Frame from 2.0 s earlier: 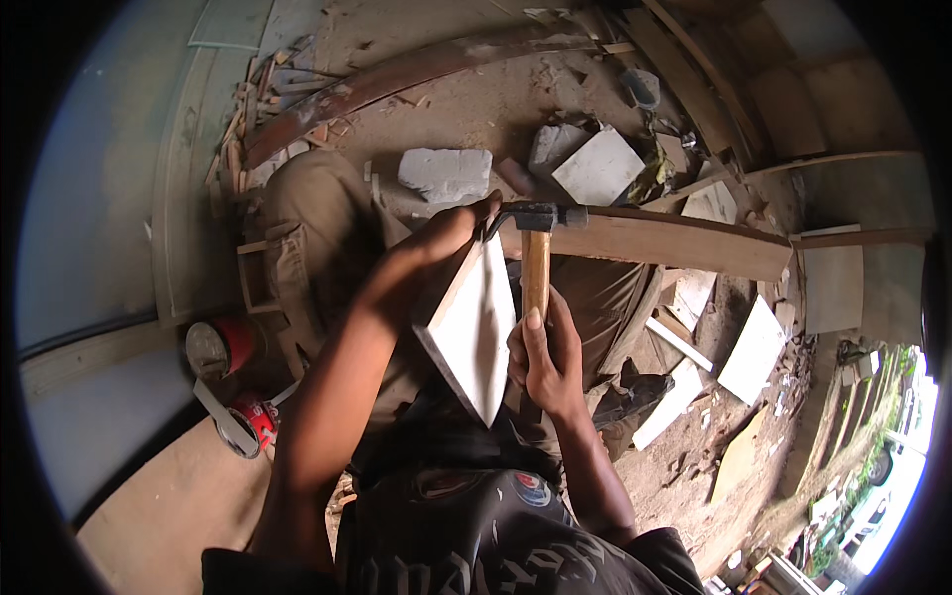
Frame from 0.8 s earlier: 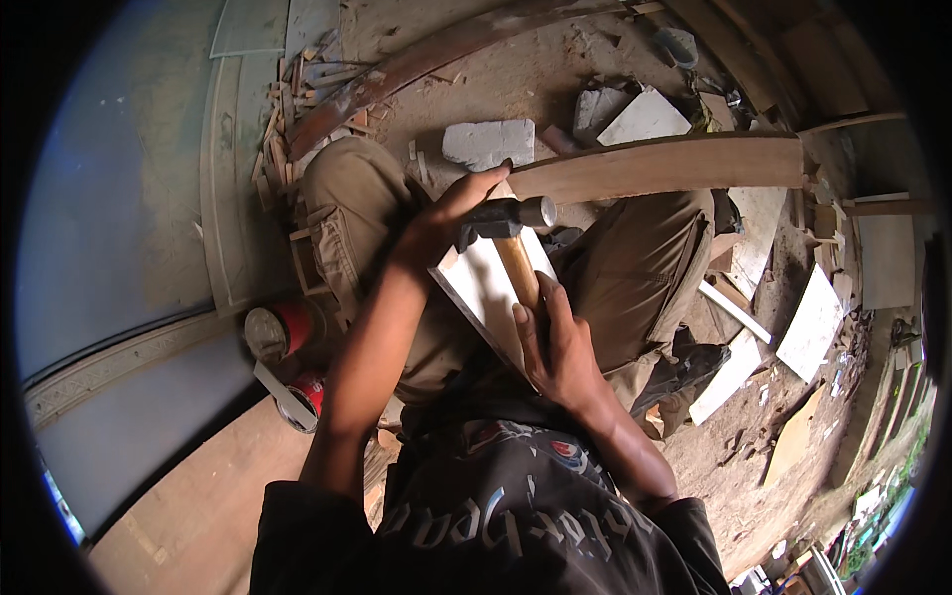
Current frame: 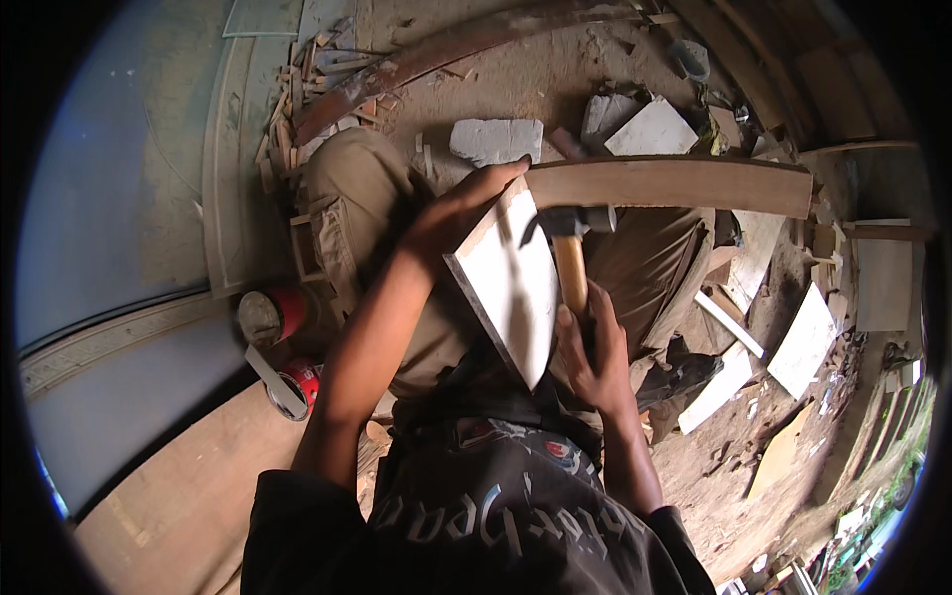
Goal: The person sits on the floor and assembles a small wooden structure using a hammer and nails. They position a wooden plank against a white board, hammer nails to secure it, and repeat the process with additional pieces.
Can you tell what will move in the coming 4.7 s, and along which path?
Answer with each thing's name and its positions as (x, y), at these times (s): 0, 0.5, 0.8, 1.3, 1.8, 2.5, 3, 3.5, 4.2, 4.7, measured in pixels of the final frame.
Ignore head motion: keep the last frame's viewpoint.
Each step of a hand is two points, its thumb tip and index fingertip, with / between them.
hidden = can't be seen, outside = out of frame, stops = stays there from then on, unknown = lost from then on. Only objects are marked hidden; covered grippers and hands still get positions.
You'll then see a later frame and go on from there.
claw hammer with wooden handle: (570, 263) (531, 252) (552, 329) (581, 256) (622, 255) (616, 216) (619, 229) stops
white board with wooden plank attached: (506, 275) (500, 286) (489, 265) (494, 269) (496, 273) (482, 179) (506, 167) (514, 139) (505, 156) (502, 152)
left hand: (527, 166)/(541, 191) (525, 164)/(559, 202) (510, 160)/(541, 191) (516, 162)/(547, 190) (495, 198)/(526, 192) (429, 184)/(436, 164) (460, 160)/(452, 160) (472, 149)/(454, 131) (467, 172)/(451, 143) (459, 164)/(433, 144)
right hand: (567, 316)/(578, 281) (542, 317)/(556, 268) (560, 365)/(566, 327) (574, 304)/(576, 267) (603, 295)/(618, 268) (605, 199)/(622, 192) (565, 176)/(574, 179) (554, 164)/(566, 166) (540, 181)/(561, 181) (545, 169)/(569, 169)

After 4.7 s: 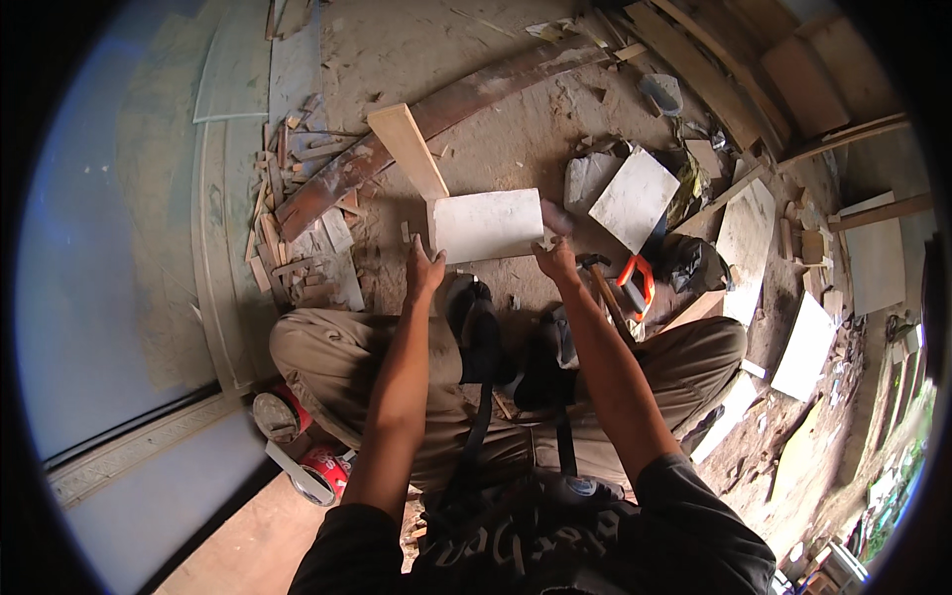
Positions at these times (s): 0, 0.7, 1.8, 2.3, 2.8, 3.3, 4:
white board with wooden plank attached: (485, 226) (486, 224) (454, 223) stops
stained white rectangular board: (635, 199) (635, 199) (635, 199) (591, 195) (527, 265) (522, 289) (566, 306)
left hand: (445, 252)/(416, 233) (560, 249)/(558, 219) (388, 264)/(375, 258) (534, 189)/(545, 190) (485, 246)/(498, 226) (449, 261)/(492, 238) (482, 263)/(484, 259)
right hand: (529, 243)/(552, 237) (689, 251)/(689, 249) (611, 232)/(629, 243) (603, 261)/(610, 240) (601, 310)/(639, 282) (544, 288)/(589, 252) (561, 307)/(508, 347)

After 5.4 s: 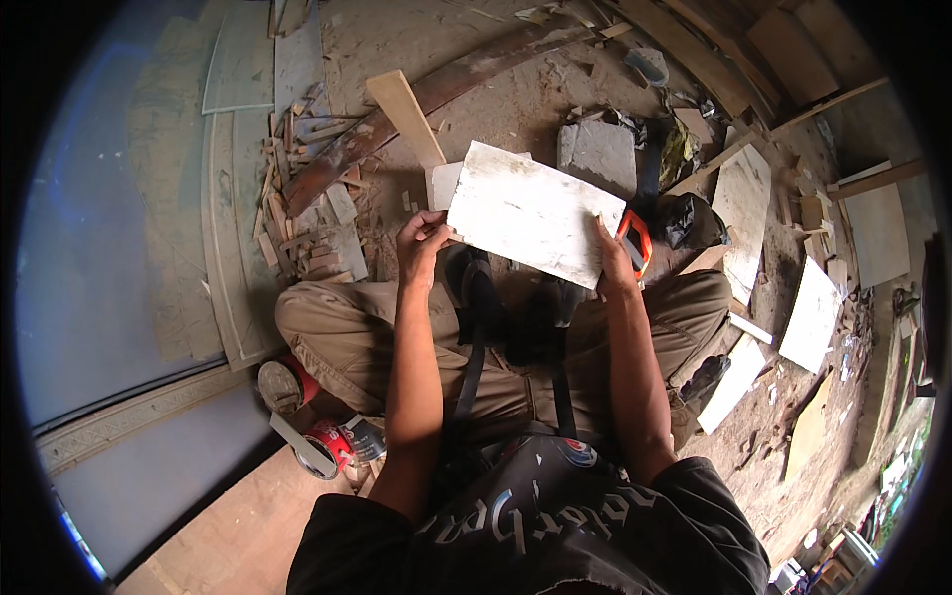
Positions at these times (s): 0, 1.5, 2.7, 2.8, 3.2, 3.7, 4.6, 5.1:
stained white rectangular board: (534, 214) (457, 214) (484, 225) (490, 235) (486, 239) (480, 235) (497, 252) (489, 250)
torn piece of white laminate: hidden (648, 163) (586, 180) stops
torn piece of white laminate: hidden hidden (525, 203) (535, 203) (636, 189) (599, 221) stops
left hand: (447, 224)/(444, 216) (438, 223)/(432, 217) (451, 230)/(451, 221) (456, 234)/(455, 226) (451, 238)/(452, 231) (452, 236)/(450, 229) (471, 246)/(456, 243) (463, 244)/(454, 243)
right hand: (599, 217)/(585, 216) (643, 185)/(639, 193) (558, 230)/(559, 220) (577, 220)/(579, 213) (669, 204)/(665, 202) (514, 273)/(510, 248) (562, 233)/(557, 225) (528, 253)/(535, 224)

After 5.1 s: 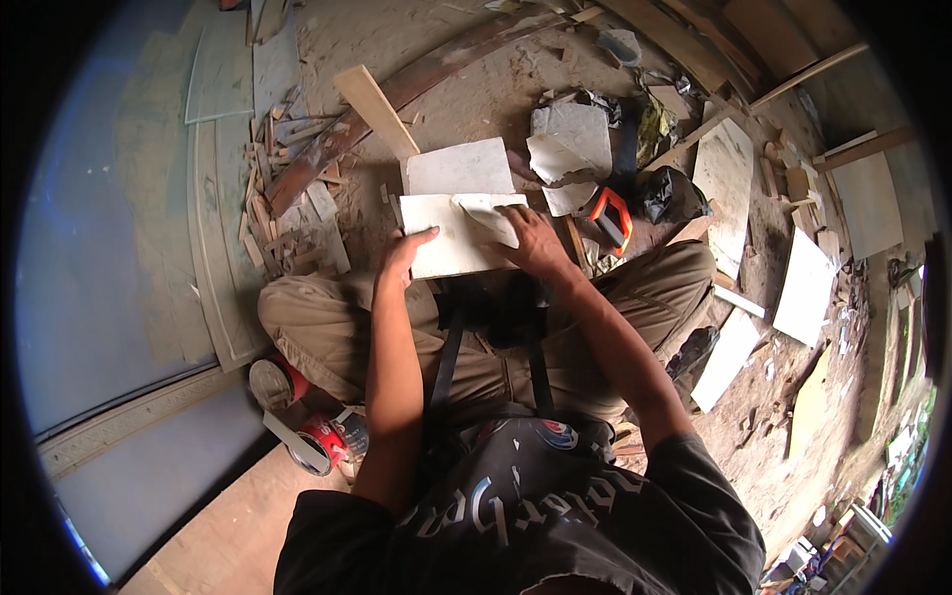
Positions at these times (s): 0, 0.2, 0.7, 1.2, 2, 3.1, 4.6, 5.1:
stained white rectangular board: (463, 235) (470, 245) (482, 250) (485, 258) (481, 262) (486, 264) (485, 248) (488, 254)
small scrap of white laminate: (491, 223) (511, 199) (498, 220) (506, 229) (505, 232) (512, 229) (501, 214) (503, 221)
left hand: (434, 230)/(428, 231) (436, 237)/(430, 236) (448, 241)/(446, 234) (459, 251)/(457, 241) (449, 253)/(447, 236) (451, 254)/(450, 240) (444, 243)/(444, 232) (450, 249)/(449, 239)
right hand: (499, 234)/(504, 205) (532, 200)/(533, 191) (496, 228)/(508, 199) (500, 233)/(509, 218) (489, 242)/(505, 224) (497, 230)/(503, 219) (493, 235)/(491, 206) (498, 233)/(500, 216)

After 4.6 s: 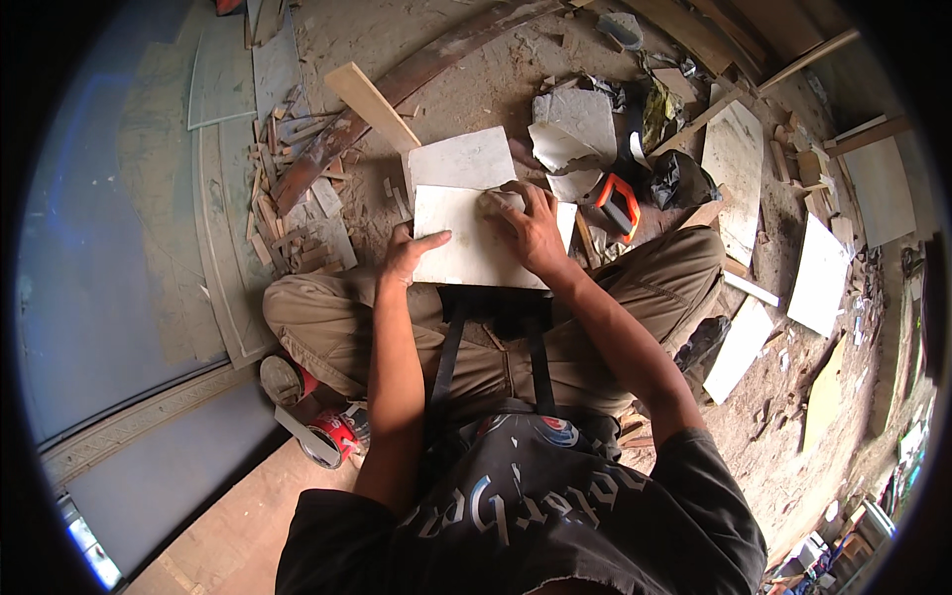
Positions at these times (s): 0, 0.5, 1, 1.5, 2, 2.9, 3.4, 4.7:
stained white rectangular board: (488, 238) (492, 245) (491, 258) (494, 257) (497, 254) (492, 231) (485, 193) (526, 156)
small scrap of white laminate: (503, 204) (506, 210) (473, 214) (482, 236) (491, 227) (582, 177) hidden hidden
left hand: (446, 234)/(447, 223) (453, 240)/(452, 230) (472, 245)/(470, 212) (482, 264)/(477, 215) (479, 260)/(478, 212) (426, 254)/(433, 204) (417, 217)/(411, 202) (336, 274)/(354, 269)
right hand: (495, 225)/(492, 196) (501, 223)/(503, 206) (483, 238)/(477, 207) (487, 252)/(476, 223) (494, 232)/(490, 214) (570, 165)/(580, 158) (572, 173)/(565, 176) (618, 168)/(599, 185)

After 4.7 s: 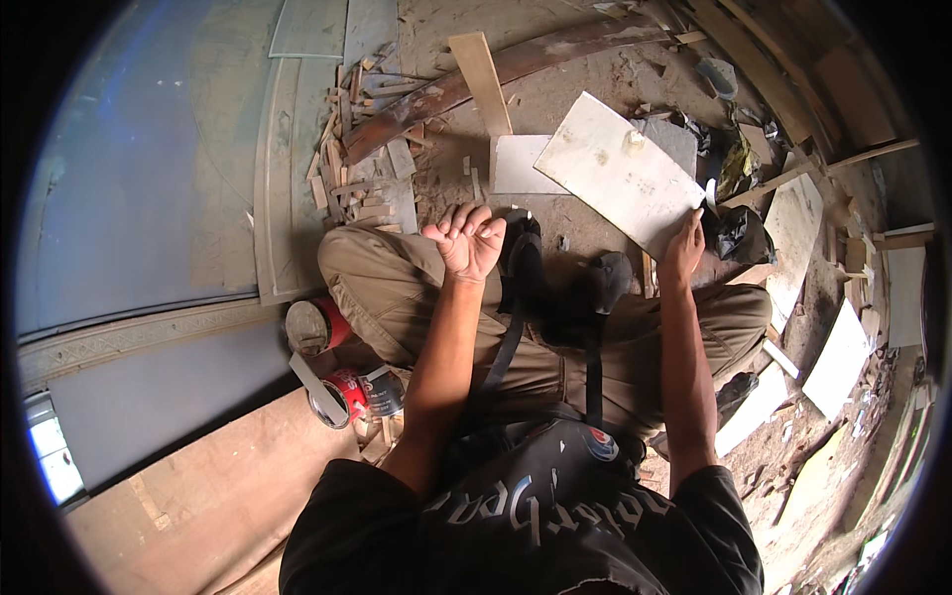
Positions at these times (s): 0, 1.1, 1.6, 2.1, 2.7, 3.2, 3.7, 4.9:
stained white rectangular board: (619, 174) (558, 188) (561, 185) (553, 192) stops
left hand: (417, 235)/(437, 235) (510, 200)/(505, 194) (508, 202)/(510, 202) (500, 210)/(506, 214) (504, 208)/(510, 211) (506, 212)/(509, 213) (504, 207)/(510, 213) (511, 213)/(514, 212)
right hand: (700, 210)/(678, 221) (636, 209)/(623, 211) (639, 209)/(630, 207) stops

